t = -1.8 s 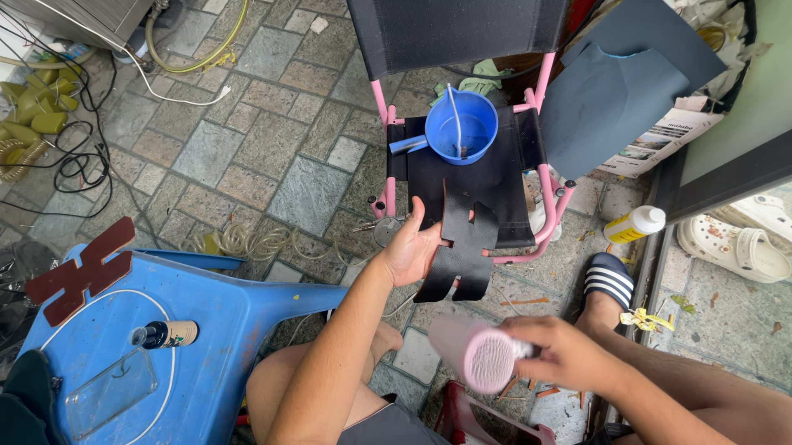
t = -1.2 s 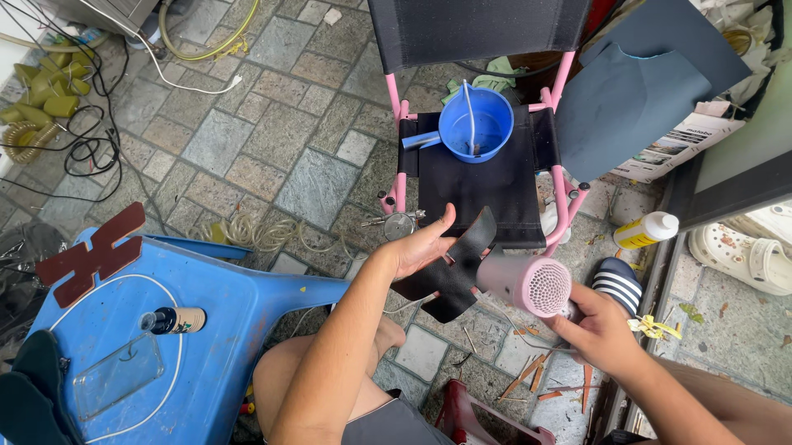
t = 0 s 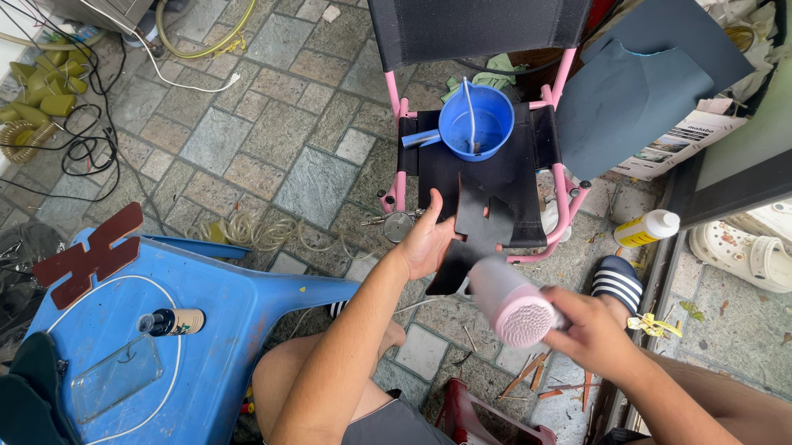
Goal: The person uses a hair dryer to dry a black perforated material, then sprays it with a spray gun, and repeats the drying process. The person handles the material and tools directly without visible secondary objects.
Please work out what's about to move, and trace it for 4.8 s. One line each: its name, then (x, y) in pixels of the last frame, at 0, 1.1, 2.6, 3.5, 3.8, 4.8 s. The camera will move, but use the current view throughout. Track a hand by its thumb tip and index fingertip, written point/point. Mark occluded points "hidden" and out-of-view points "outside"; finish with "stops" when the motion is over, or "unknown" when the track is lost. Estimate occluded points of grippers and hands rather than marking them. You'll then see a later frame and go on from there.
black slotted leather piece: (476, 232) (465, 235) (496, 188) (480, 183) (480, 175) (473, 171)
pink hair dryer: (514, 307) (549, 267) (540, 309) (534, 324) stops
left hand: (430, 189)/(489, 211) (428, 187)/(479, 213) (530, 168)/(497, 180) (507, 150)/(498, 150) (505, 137)/(495, 132) (408, 251)/(412, 218)
right hand: (534, 335)/(532, 305) (558, 299)/(560, 286) (518, 330)/(520, 318) (484, 225)/(482, 209) (480, 222)/(479, 204) (408, 283)/(416, 258)

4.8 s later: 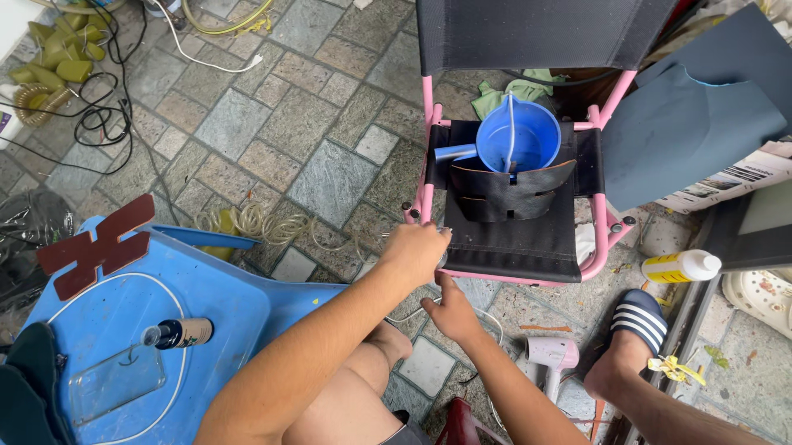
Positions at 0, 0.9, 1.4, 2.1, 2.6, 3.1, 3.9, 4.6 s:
metal spray gun: hidden hidden (724, 300) (674, 253) (623, 246) (627, 248) (582, 253) (576, 239)
left hand: (431, 271)/(439, 236) (512, 289)/(471, 278) (485, 356)/(469, 320) (443, 356)/(433, 324) (443, 357)/(436, 325) (442, 359)/(437, 328) (440, 360)/(437, 329) (432, 382)/(435, 341)
right hand: (425, 300)/(435, 274) (423, 318)/(426, 297) (643, 290)/(629, 291) (621, 252)/(614, 260) (578, 251)/(570, 271) (581, 254)/(576, 278) (540, 260)/(538, 284) (542, 240)/(543, 262)

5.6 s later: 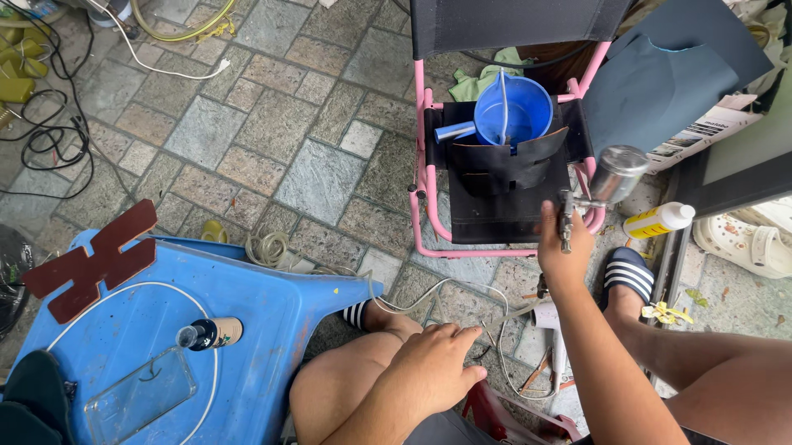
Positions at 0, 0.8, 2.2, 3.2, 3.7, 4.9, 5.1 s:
metal spray gun: (582, 203) (500, 225) (501, 217) (593, 216) (604, 213) (551, 220) (577, 220)
left hand: (481, 371)/(473, 329) (473, 345)/(453, 311) (477, 347)/(460, 312) stops
right hand: (545, 205)/(544, 225) (478, 238)/(483, 261) (476, 227)/(482, 250) (563, 221)/(557, 243) (573, 220)/(569, 245) (525, 234)/(526, 255) (548, 230)/(550, 251)

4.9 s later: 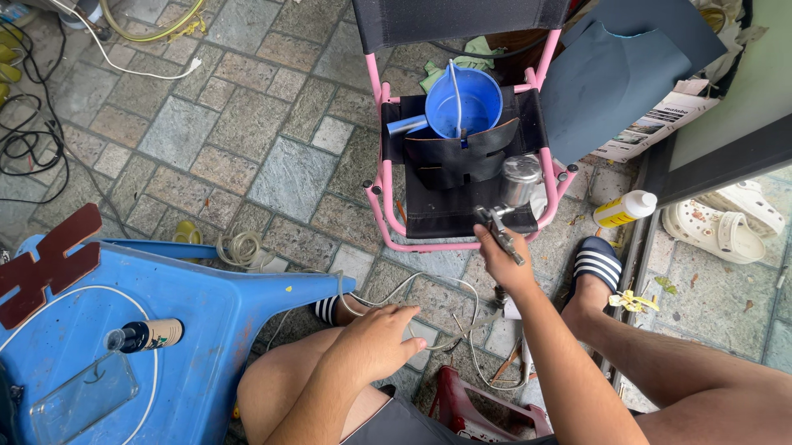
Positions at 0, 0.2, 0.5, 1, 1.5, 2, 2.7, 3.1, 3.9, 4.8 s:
metal spray gun: (504, 211) (530, 212) (527, 213) (447, 221) (516, 196) (535, 176) (444, 188) (512, 180) (487, 187) (554, 177)
left hand: (423, 342)/(414, 307) (424, 342)/(415, 306) (417, 328)/(407, 295) (400, 315)/(388, 287) (406, 319)/(395, 288) (403, 317)/(392, 287) (397, 319)/(388, 292) (402, 321)/(392, 291) stops
right hand: (478, 226)/(481, 248) (502, 222)/(506, 243) (497, 219)/(500, 239) (428, 235)/(433, 253) (488, 207)/(490, 227) (503, 186)/(505, 205) (421, 201)/(429, 223) (484, 191)/(485, 211) (465, 205)/(467, 223) (525, 189)/(524, 209)

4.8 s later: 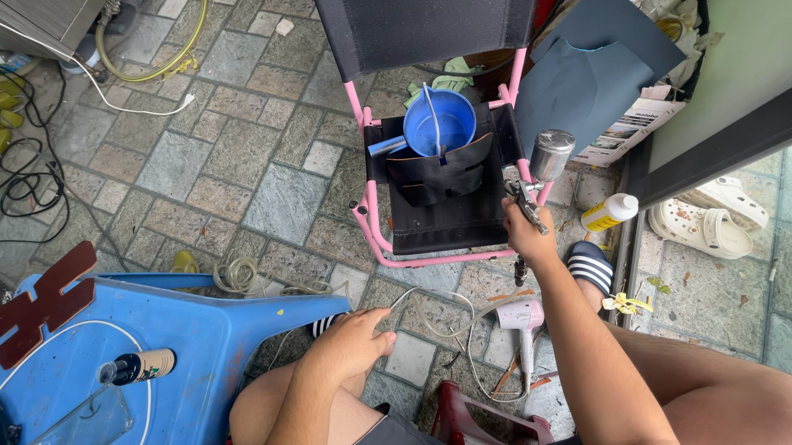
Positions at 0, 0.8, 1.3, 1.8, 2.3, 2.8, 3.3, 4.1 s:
metal spray gun: (532, 187) (523, 197) (562, 189) (497, 201) (542, 184) (489, 214) (543, 210) (469, 225)
right hand: (506, 200)/(506, 219) (501, 210)/(505, 233) (526, 199)/(525, 218) (471, 214)/(476, 236) (512, 193)/(512, 215) (466, 230)/(471, 255) (512, 222)/(516, 237) (444, 241)/(452, 263)

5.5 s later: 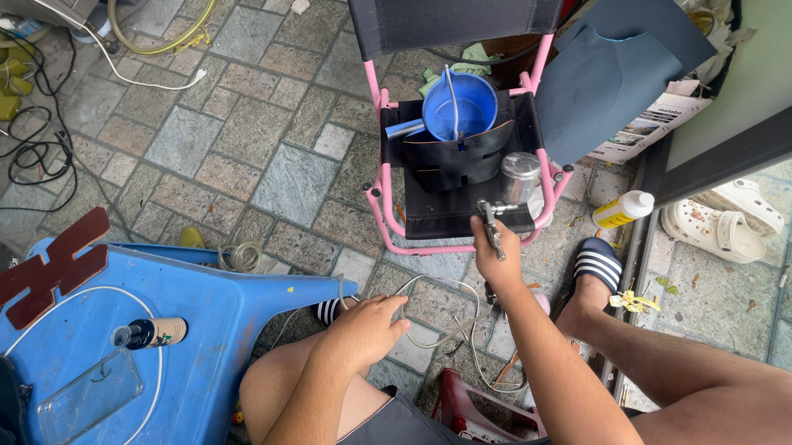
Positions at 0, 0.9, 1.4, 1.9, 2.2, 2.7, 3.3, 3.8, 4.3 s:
metal spray gun: (500, 208) (546, 178) (501, 178) (417, 184) (492, 176) (509, 190) (463, 196) (517, 204) (461, 221)
right hand: (473, 219)/(477, 240) (515, 186)/(516, 200) (476, 187)/(482, 210) (397, 198)/(406, 217) (464, 187)/(468, 208) (482, 197)/(484, 216) (439, 209)/(445, 230) (488, 208)/(491, 226) (438, 236)/(442, 257)

